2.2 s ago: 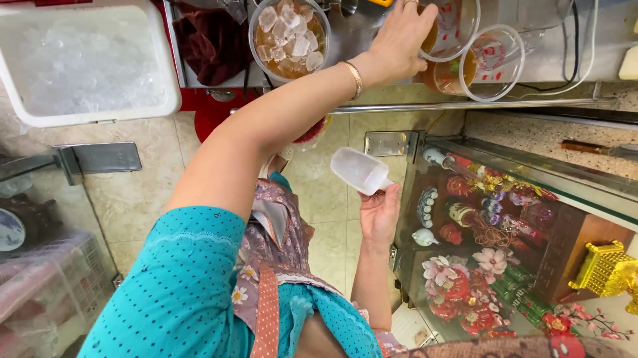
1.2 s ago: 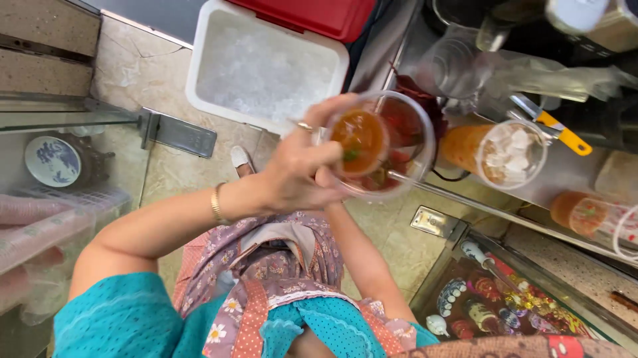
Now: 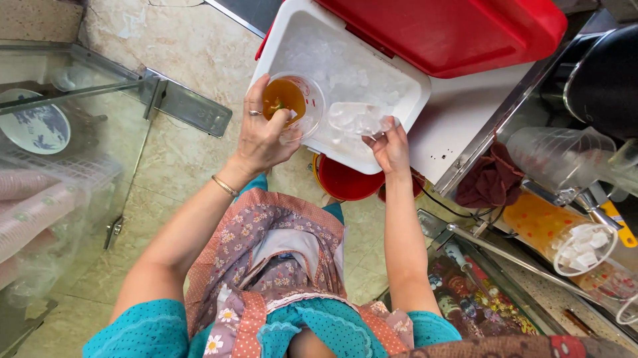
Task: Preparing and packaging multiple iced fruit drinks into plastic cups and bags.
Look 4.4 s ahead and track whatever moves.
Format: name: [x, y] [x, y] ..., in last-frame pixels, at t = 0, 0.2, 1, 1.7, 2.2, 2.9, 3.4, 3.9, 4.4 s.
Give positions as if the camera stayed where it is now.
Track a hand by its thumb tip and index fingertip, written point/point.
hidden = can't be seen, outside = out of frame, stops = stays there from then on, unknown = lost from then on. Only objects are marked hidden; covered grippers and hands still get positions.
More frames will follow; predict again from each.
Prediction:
white plastic ice scoop: [358, 119] [379, 128] [330, 116] [378, 127] [377, 109] [337, 110] [361, 132] [338, 108] [324, 104]
clear plastic cup of orange drink: [291, 104] [309, 105] [297, 104] [315, 106] [320, 112] [295, 103] [338, 114] [301, 107] [283, 103]
left hand: [296, 130]/[287, 114] [319, 134]/[324, 112] [303, 133]/[292, 87] [325, 135]/[335, 95] [324, 139]/[321, 95] [306, 131]/[282, 84] [338, 143]/[342, 102] [311, 132]/[294, 89] [298, 129]/[263, 84]
right hand: [388, 120]/[382, 117] [417, 132]/[405, 128] [342, 105]/[341, 104] [415, 126]/[408, 124] [389, 113]/[391, 111] [361, 105]/[354, 103] [380, 142]/[383, 134] [355, 106]/[355, 111] [338, 94]/[334, 92]

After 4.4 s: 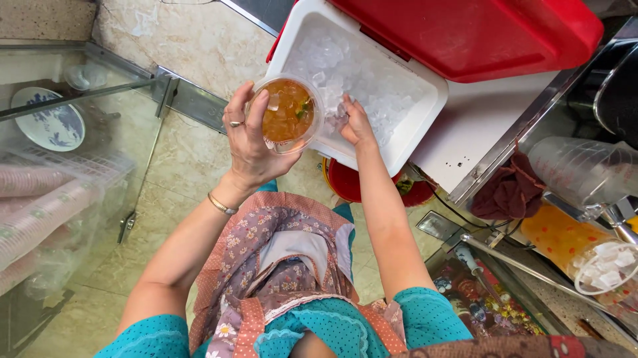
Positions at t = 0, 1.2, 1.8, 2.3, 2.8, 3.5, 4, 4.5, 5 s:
white plastic ice scoop: [331, 105] [355, 91] [337, 103] [382, 129] [375, 113] [385, 146] [484, 286] outside outside
clear plastic cup of orange drink: [285, 112] [302, 115] [293, 121] [343, 117] [319, 119] [315, 125] [451, 265] [604, 354] outside
left hand: [302, 137]/[263, 94] [316, 139]/[290, 101] [313, 145]/[272, 106] [349, 143]/[351, 106] [326, 146]/[314, 110] [322, 153]/[316, 117] [453, 308]/[521, 304] outside [634, 325]/outside
right hand: [346, 95]/[343, 93] [369, 89]/[368, 90] [362, 97]/[356, 95] [416, 133]/[408, 124] [393, 111]/[393, 112] [429, 148]/[419, 135] [525, 315]/[513, 295] outside outside

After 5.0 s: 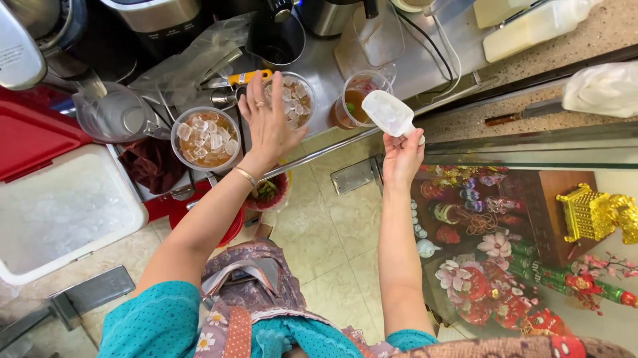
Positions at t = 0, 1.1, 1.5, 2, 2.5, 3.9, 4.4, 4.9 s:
white plastic ice scoop: [390, 113] [243, 227] [68, 237] [109, 208] [78, 214] [97, 201] [80, 215] outside
clear plastic cup of orange drink: [361, 100] [230, 217] [67, 263] outside [10, 261] outside [20, 243] [71, 222]
left hand: [305, 128]/[277, 73] [217, 253]/[191, 203] [43, 282]/outside outside outside outside outside [47, 244]/outside
right hand: [421, 131]/[410, 125] [266, 214]/[271, 213] [85, 226]/[91, 225] [106, 199]/[114, 199] [86, 193]/[88, 195] [95, 204]/[101, 204] [88, 192]/[89, 193] [4, 221]/[11, 209]

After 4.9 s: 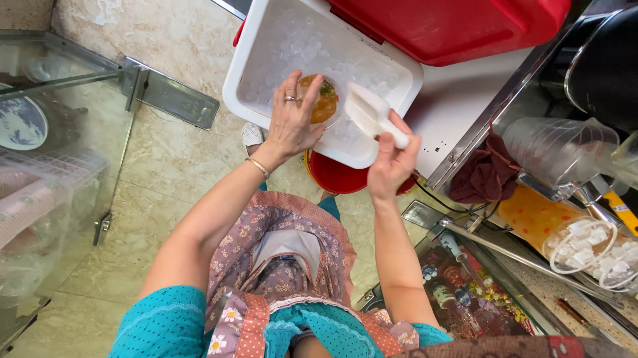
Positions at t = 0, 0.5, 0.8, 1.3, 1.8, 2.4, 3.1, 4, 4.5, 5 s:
white plastic ice scoop: [371, 113] [323, 89] [311, 96] [357, 113] [371, 106] [316, 86] [365, 121] [318, 92] [317, 95] [345, 110]
clear plastic cup of orange drink: [318, 100] [259, 89] [259, 93] [287, 85] [305, 100] [264, 98] [293, 94] [259, 102] [267, 101] [283, 92]
left hand: [320, 128]/[319, 77] [283, 122]/[246, 67] [282, 125]/[237, 69] [301, 116]/[284, 62] [314, 129]/[305, 79] [292, 131]/[240, 81] [306, 122]/[291, 72] [284, 129]/[240, 84] [291, 131]/[246, 83] [300, 117]/[269, 71]
right hand: [389, 132]/[394, 120] [336, 83]/[340, 88] [317, 83]/[315, 82] [392, 112]/[386, 112] [394, 128]/[396, 127] [323, 90]/[325, 90] [405, 120]/[398, 118] [324, 80]/[326, 84] [323, 87]/[322, 89] [381, 111]/[377, 113]

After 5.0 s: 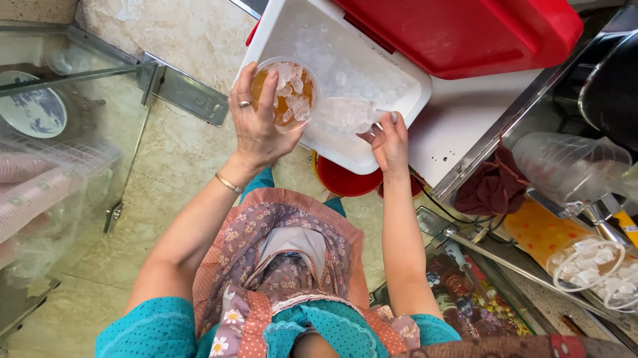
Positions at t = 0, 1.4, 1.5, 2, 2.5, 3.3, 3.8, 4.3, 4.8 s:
white plastic ice scoop: [349, 112] [348, 172] [348, 172] hidden hidden hidden hidden hidden hidden
clear plastic cup of orange drink: [285, 93] [309, 195] [312, 222] [421, 317] outside outside stops
red cooler lid: [461, 33] outside outside [328, 101] stops
left hand: [303, 118]/[273, 72] [321, 231]/[303, 187] [316, 260]/[310, 224] outside outside unknown
right hand: [385, 115]/[381, 117] [498, 54]/[582, 12] [461, 107]/[534, 72] [430, 345]/[433, 305] outside outside [547, 357]/[564, 346] outside outside

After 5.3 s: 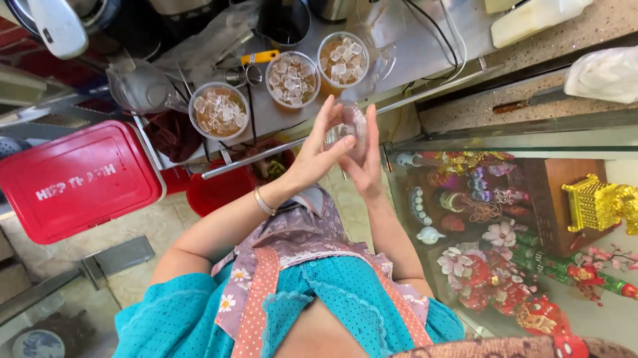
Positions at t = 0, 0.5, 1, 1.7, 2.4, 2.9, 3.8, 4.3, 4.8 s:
stack of clear plastic cup lids: [346, 131] [376, 71] [354, 73] [301, 64] [362, 72] [360, 71] [359, 77] stops
single clear plastic cup lid: hidden hidden [384, 46] [425, 49] [409, 15] stops
left hand: [352, 144]/[336, 105] [377, 92]/[376, 93] [346, 73]/[347, 81] [282, 68]/[286, 70] [369, 76]/[358, 78] [367, 71]/[362, 73] [355, 70]/[360, 74] [355, 73]/[361, 75] [360, 76]/[360, 81]
right hand: [337, 161]/[360, 114] [390, 100]/[386, 48] [405, 64]/[374, 32] [417, 48]/[442, 44] [399, 77]/[354, 45] [394, 81]/[360, 46] [382, 99]/[366, 50] [380, 99]/[366, 50] [378, 90]/[358, 47]

